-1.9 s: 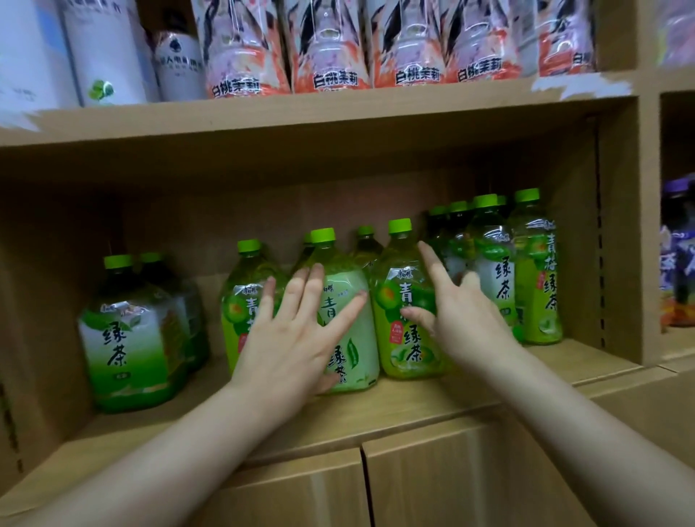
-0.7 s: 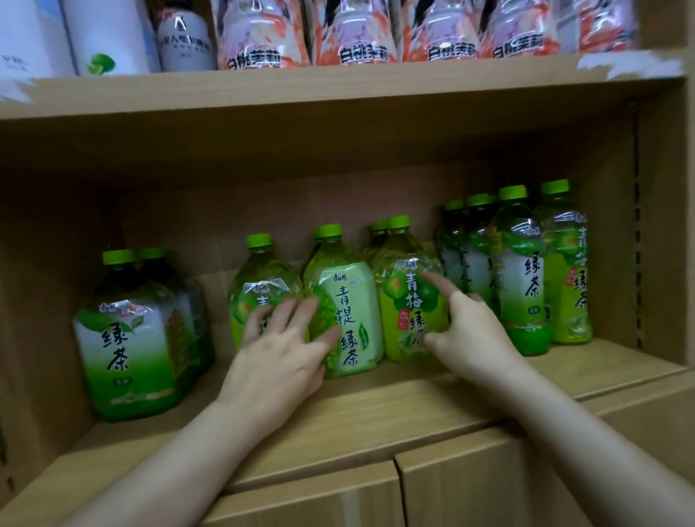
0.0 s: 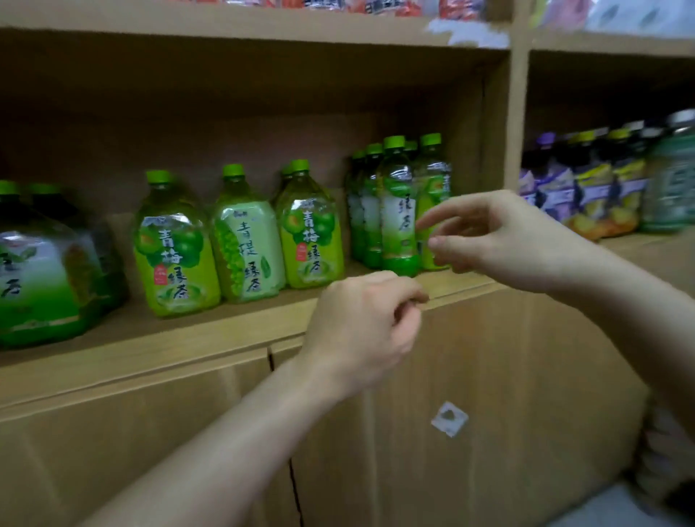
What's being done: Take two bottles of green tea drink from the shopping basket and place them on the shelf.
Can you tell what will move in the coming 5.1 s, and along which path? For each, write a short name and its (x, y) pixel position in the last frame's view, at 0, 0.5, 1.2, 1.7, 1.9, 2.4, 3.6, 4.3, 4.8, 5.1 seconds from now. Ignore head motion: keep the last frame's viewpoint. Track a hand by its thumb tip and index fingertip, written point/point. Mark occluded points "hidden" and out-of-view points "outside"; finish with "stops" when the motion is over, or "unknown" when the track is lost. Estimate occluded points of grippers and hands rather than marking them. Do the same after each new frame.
green plum tea bottle: hidden outside outside outside outside outside outside outside outside (515, 346)
left hand: (415, 299)/(428, 302) outside outside outside outside outside outside outside outside (595, 389)/(418, 294)
right hand: (425, 243)/(409, 230) outside outside outside outside unknown

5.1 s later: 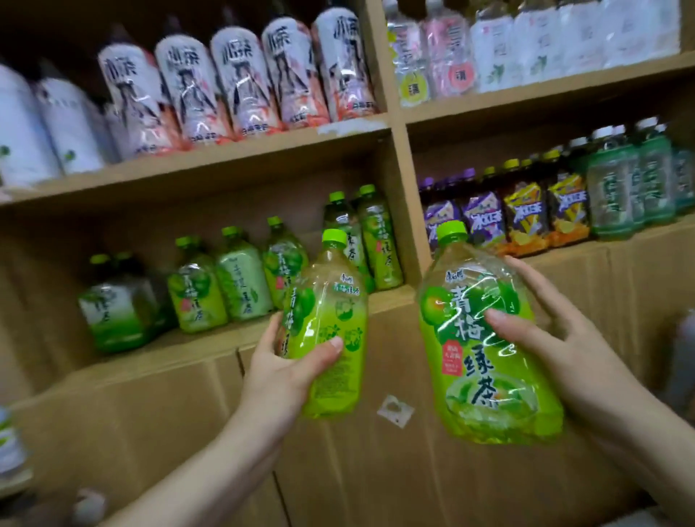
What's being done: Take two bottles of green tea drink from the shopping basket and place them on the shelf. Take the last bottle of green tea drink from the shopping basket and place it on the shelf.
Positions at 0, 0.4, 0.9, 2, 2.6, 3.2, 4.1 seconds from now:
green plum tea bottle: (483, 342) (243, 271) (185, 290) (207, 285) (206, 283) hidden hidden
green plum tea bottle: (327, 331) (168, 284) (156, 301) (169, 297) (162, 295) hidden hidden
left hand: (351, 352)/(294, 305) (193, 289)/(158, 275) (182, 310)/(130, 297) (186, 328)/(146, 288) (176, 317)/(156, 266) outside outside
right hand: (495, 322)/(500, 249) (245, 266)/(289, 213) (184, 298)/(223, 248) (202, 312)/(240, 250) (226, 315)/(228, 260) outside unknown

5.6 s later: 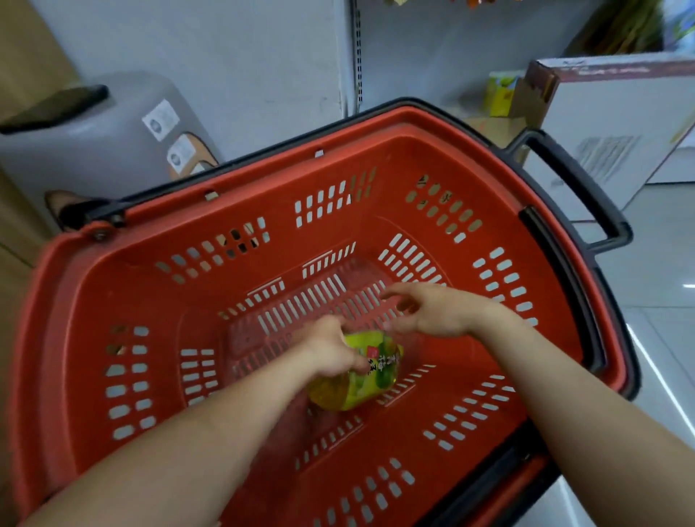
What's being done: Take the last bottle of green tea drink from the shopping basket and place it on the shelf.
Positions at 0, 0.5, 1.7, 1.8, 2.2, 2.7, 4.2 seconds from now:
green plum tea bottle: (356, 369) (253, 314) outside outside hidden hidden hidden
red shopping basket: (320, 326) (320, 326) (272, 325) (243, 335) outside outside hidden
left hand: (373, 366)/(350, 332) (250, 336)/(241, 293) (98, 362)/(106, 355) (80, 357)/(93, 362) outside unknown
right hand: (379, 328)/(378, 292) (262, 281)/(278, 202) (2, 273)/outside outside unknown

